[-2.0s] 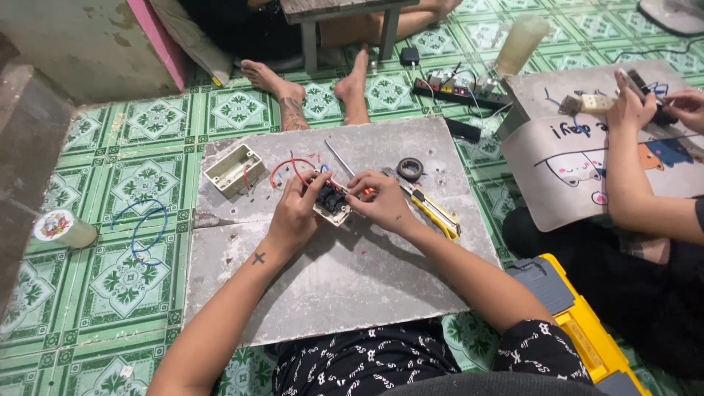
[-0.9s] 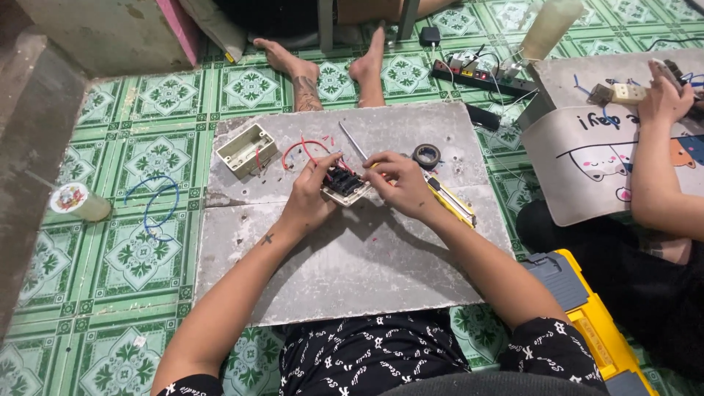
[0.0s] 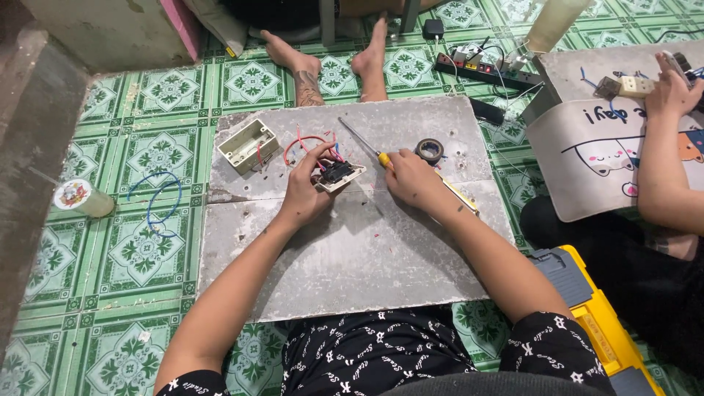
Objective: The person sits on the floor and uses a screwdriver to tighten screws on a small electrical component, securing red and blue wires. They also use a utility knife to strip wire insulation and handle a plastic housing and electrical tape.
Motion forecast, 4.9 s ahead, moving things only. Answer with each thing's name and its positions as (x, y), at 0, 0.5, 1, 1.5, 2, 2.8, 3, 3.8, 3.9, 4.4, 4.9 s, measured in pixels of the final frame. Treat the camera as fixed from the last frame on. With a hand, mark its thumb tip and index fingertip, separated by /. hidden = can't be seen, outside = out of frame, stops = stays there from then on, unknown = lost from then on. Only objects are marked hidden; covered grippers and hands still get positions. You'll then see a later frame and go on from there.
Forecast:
screwdriver with red and yellow handle: (378, 155) (390, 135) (401, 133) (403, 131) (404, 151) (388, 167) (378, 170) (400, 145) (401, 143) (405, 143) (401, 139)
right hand: (389, 172)/(388, 160) (399, 156)/(391, 138) (401, 138)/(390, 147) (402, 132)/(405, 155) (400, 138)/(416, 164) (378, 167)/(381, 171) (375, 173)/(378, 180) (390, 144)/(385, 159) (394, 140)/(386, 156) (404, 134)/(395, 149) (398, 140)/(395, 158)

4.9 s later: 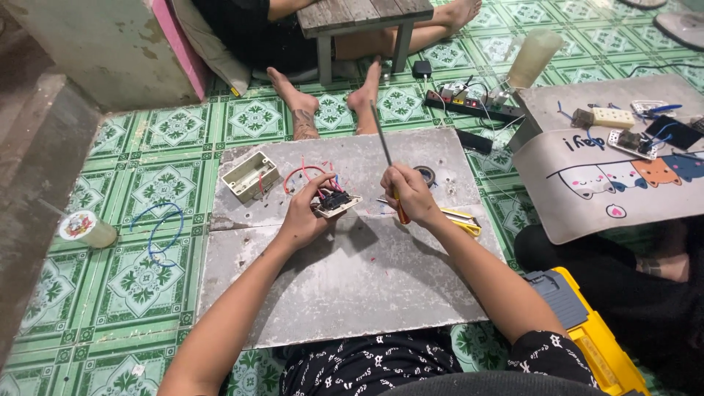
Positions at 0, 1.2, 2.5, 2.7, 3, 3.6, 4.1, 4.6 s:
screwdriver with red and yellow handle: (391, 166) (393, 170) (425, 105) (416, 139) (392, 177) (381, 183) (376, 187) (375, 192)
right hand: (389, 168)/(388, 184) (394, 166)/(380, 180) (448, 89)/(486, 62) (438, 113)/(467, 103) (413, 161)/(442, 140) (400, 173)/(421, 153) (394, 183)/(418, 165) (395, 188)/(421, 176)

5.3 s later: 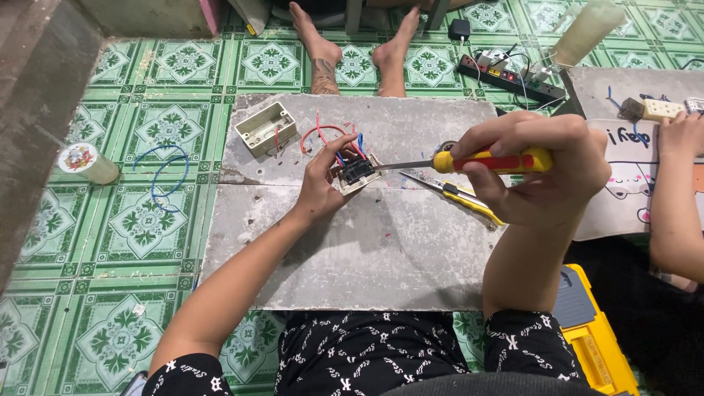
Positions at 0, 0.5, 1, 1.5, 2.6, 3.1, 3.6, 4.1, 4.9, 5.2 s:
white and black electrical socket with red and blue wires: (356, 172) (356, 171) (356, 171) (355, 171) (350, 166) (355, 166) (365, 179) (372, 186) stops
screwdriver with red and yellow handle: (437, 163) (434, 161) (433, 161) (429, 160) (407, 160) (421, 156) (454, 213) (448, 227) stops
left hand: (365, 178)/(356, 135) (368, 178)/(355, 135) (368, 177)/(354, 134) (368, 177)/(353, 134) (366, 172)/(348, 129) (367, 176)/(354, 134) (371, 189)/(370, 153) (367, 198)/(378, 158) stops
right hand: (467, 163)/(506, 149) (458, 165)/(498, 147) (462, 163)/(500, 146) (444, 164)/(495, 145) (440, 179)/(455, 133) (446, 181)/(468, 138) (474, 239)/(491, 232) (460, 244)/(461, 228) (451, 248)/(453, 230) (456, 245)/(455, 228)

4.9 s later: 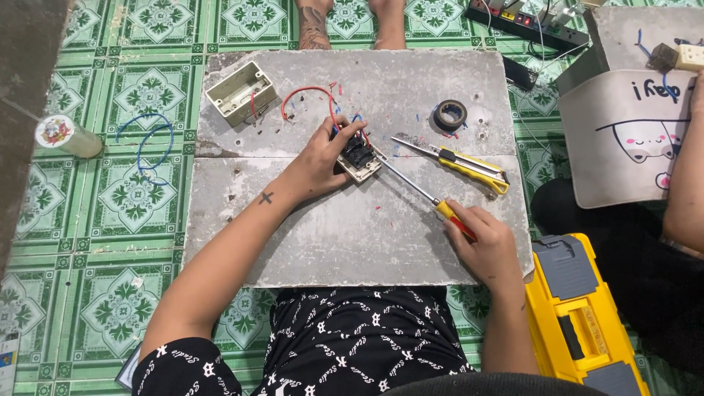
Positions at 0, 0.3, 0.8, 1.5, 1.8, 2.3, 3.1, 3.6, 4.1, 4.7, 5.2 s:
white and black electrical socket with red and blue wires: (360, 157) (360, 157) (358, 156) (334, 145) (333, 152) (329, 146) (340, 148) (336, 138) (339, 122) (349, 135) (356, 144)
screwdriver with red and yellow handle: (436, 202) (438, 201) (436, 203) (433, 156) (410, 138) (391, 116) stops
left hand: (357, 174)/(364, 126) (358, 173)/(364, 125) (358, 173)/(364, 125) (327, 159)/(332, 111) (326, 163)/(335, 122) (319, 165)/(333, 118) (323, 160)/(336, 125) (318, 151)/(337, 115) (341, 138)/(341, 87) (346, 140)/(346, 103) (344, 134)/(363, 108)
right hand: (443, 223)/(445, 204) (448, 220)/(447, 202) (447, 223)/(448, 203) (445, 174)/(440, 154) (424, 150)/(418, 134) (386, 133)/(383, 121) (372, 137)/(374, 137) (378, 139)/(378, 136) (384, 141)/(379, 139) (384, 132)/(381, 125) (373, 139)/(371, 131)

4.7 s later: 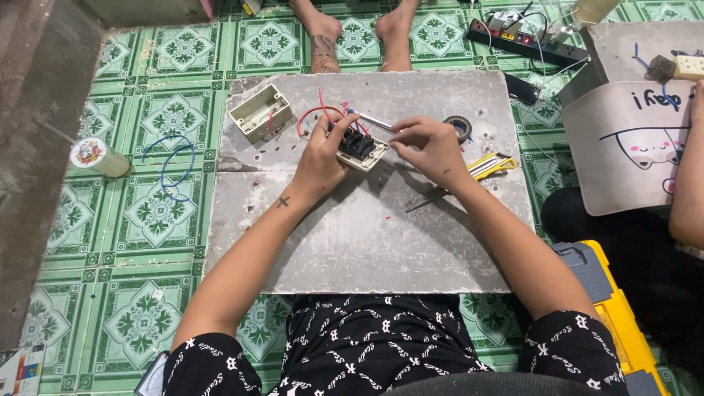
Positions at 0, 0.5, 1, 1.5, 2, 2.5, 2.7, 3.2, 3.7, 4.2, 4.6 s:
white and black electrical socket with red and blue wires: (361, 148) (367, 156) (368, 157) (368, 158) (367, 159) (368, 157) (367, 156) (365, 155) (334, 173) (328, 180) (328, 177)
yellow utility knife: (476, 173) (476, 173) (476, 173) (476, 173) (476, 173) (476, 173) (476, 173) (458, 181) (474, 192) (457, 175) (454, 164)
left hand: (359, 154)/(358, 119) (357, 148)/(374, 123) (350, 147)/(371, 125) (363, 151)/(373, 125) (364, 153)/(372, 126) (364, 154)/(370, 125) (367, 157)/(367, 125) (377, 165)/(365, 123) (347, 184)/(329, 142) (342, 187)/(323, 147) (341, 186)/(322, 148)
right hand: (394, 145)/(391, 138) (384, 151)/(382, 144) (383, 151)/(382, 145) (383, 150)/(381, 145) (384, 152)/(381, 146) (383, 151)/(381, 145) (384, 150)/(380, 146) (452, 175)/(436, 163) (485, 202)/(477, 180) (469, 187)/(464, 167) (445, 160)/(443, 134)

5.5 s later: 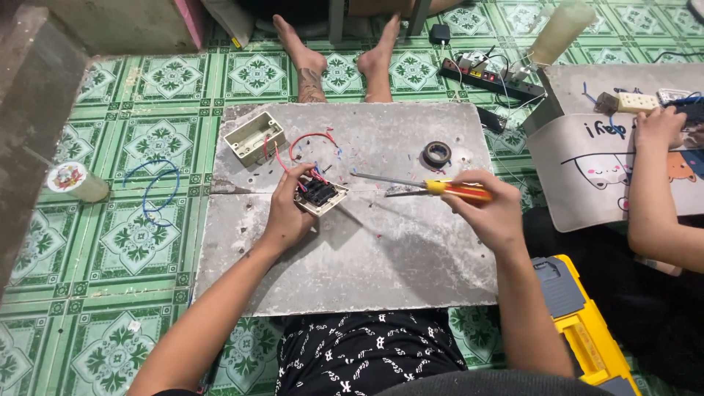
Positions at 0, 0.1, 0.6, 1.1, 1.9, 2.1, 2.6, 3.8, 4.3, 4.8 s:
white and black electrical socket with red and blue wires: (320, 194) (320, 194) (323, 196) (328, 201) stops
screwdriver with red and yellow handle: (426, 186) (442, 185) (417, 210) (400, 205) (389, 203) (388, 203) (390, 209) (385, 207) (392, 208) (395, 205)
left hand: (330, 201)/(314, 165) (330, 202)/(314, 167) (334, 203)/(316, 168) (339, 209)/(325, 172) stops
right hand: (447, 197)/(454, 182) (459, 203)/(476, 195) (482, 243)/(489, 230) (463, 242)/(473, 232) (455, 238)/(464, 230) (452, 237)/(463, 231) (443, 243)/(464, 234) (440, 255)/(484, 239) (446, 263)/(481, 242) (449, 246)/(492, 225)

